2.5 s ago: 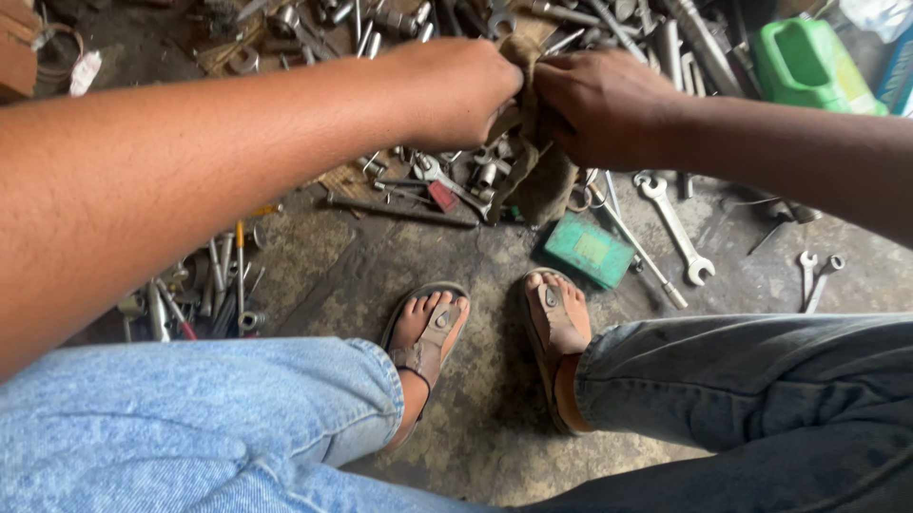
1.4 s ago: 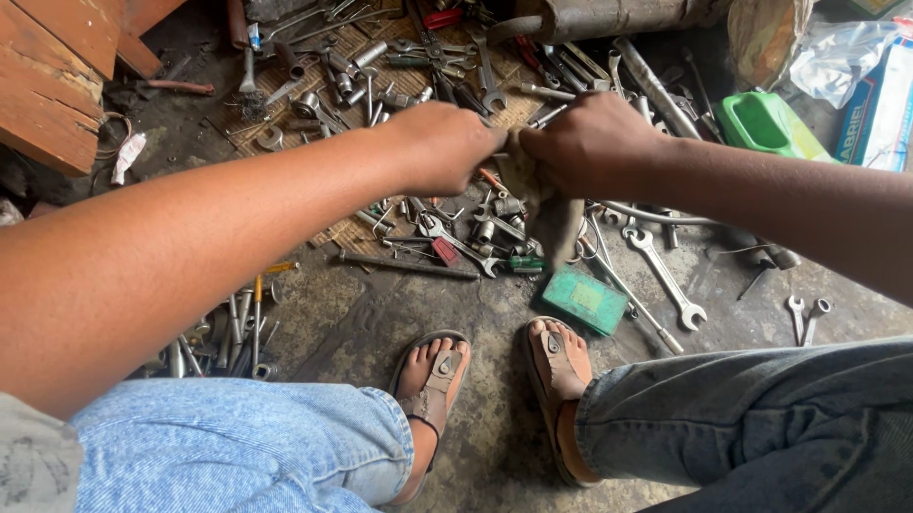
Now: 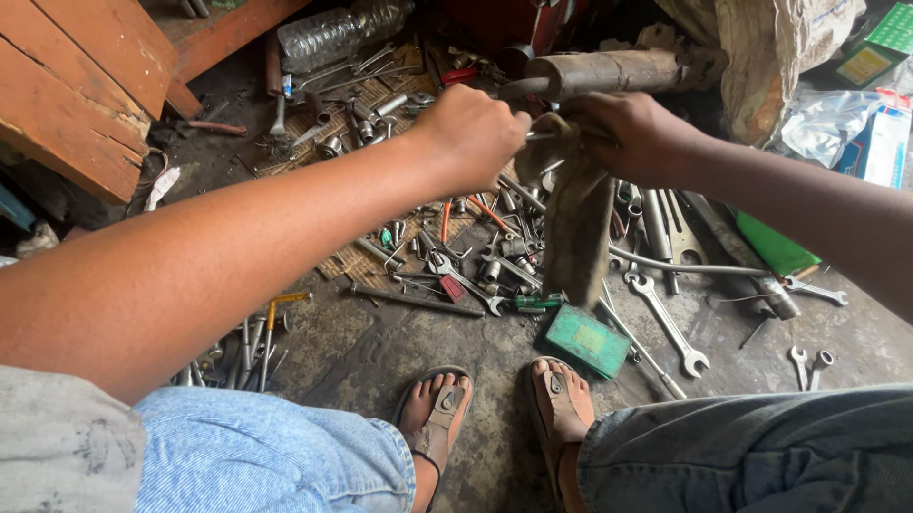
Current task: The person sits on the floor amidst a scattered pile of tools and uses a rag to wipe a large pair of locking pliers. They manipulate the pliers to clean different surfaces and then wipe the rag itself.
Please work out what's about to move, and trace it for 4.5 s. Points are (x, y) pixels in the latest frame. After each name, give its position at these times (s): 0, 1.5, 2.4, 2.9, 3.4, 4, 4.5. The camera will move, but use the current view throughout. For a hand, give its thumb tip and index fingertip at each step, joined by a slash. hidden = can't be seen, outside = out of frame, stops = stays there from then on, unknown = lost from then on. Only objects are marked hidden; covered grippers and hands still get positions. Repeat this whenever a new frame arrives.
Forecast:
dirty olive-brown rag: (573, 202) (563, 217) (563, 125) (567, 175) (588, 146) (597, 133) (590, 147)
small slim metal tool: (536, 135) (550, 135) (555, 120) (557, 112) (567, 108) (571, 103) hidden
left hand: (492, 151)/(496, 138) (532, 171)/(536, 155) (514, 137)/(515, 131) (549, 150)/(550, 133) (553, 152)/(563, 124) (563, 143)/(559, 132) (549, 168)/(550, 148)
right hand: (578, 145)/(560, 111) (585, 120)/(572, 119) (592, 86)/(590, 53) (597, 66)/(604, 53) (602, 69)/(613, 61) (614, 44)/(618, 58) (597, 46)/(602, 51)

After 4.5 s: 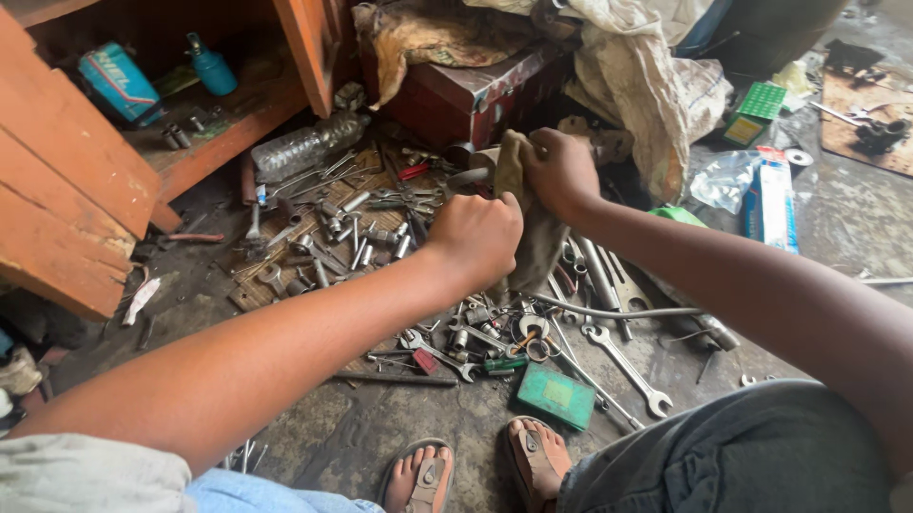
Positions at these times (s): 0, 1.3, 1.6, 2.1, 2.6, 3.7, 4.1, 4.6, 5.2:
dirty olive-brown rag: (531, 217) (631, 232) (624, 238) (561, 224) (483, 251) (488, 274) (473, 316) (555, 248) (640, 161)
left hand: (496, 237)/(495, 221) (214, 428)/(200, 441) (227, 435)/(215, 445) (200, 339)/(191, 343) (476, 233)/(459, 185) (448, 244)/(450, 235) (483, 197)/(468, 200) (569, 278)/(569, 280) (466, 323)/(535, 312)
right hand: (521, 141)/(528, 143) (619, 172)/(629, 171) (616, 181)/(625, 179) (586, 187)/(582, 175) (499, 203)/(484, 188) (503, 216)/(492, 216) (474, 256)/(457, 266) (535, 232)/(520, 236) (705, 124)/(612, 189)

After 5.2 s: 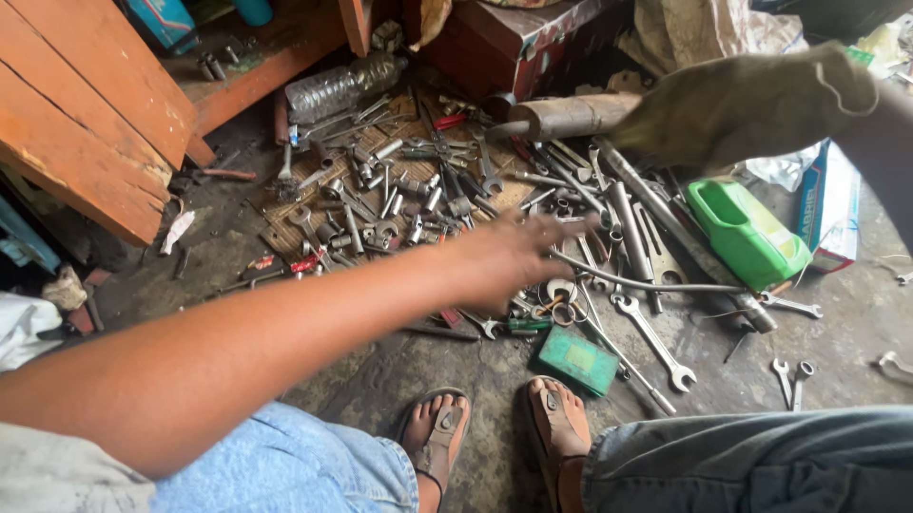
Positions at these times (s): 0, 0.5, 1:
dirty olive-brown rag: (735, 111) (610, 212) (579, 226)
left hand: (502, 281)/(576, 277) (475, 291)/(516, 285) (452, 300)/(479, 291)
right hand: (830, 66)/(692, 143) (572, 205)/(584, 195) (554, 239)/(567, 235)

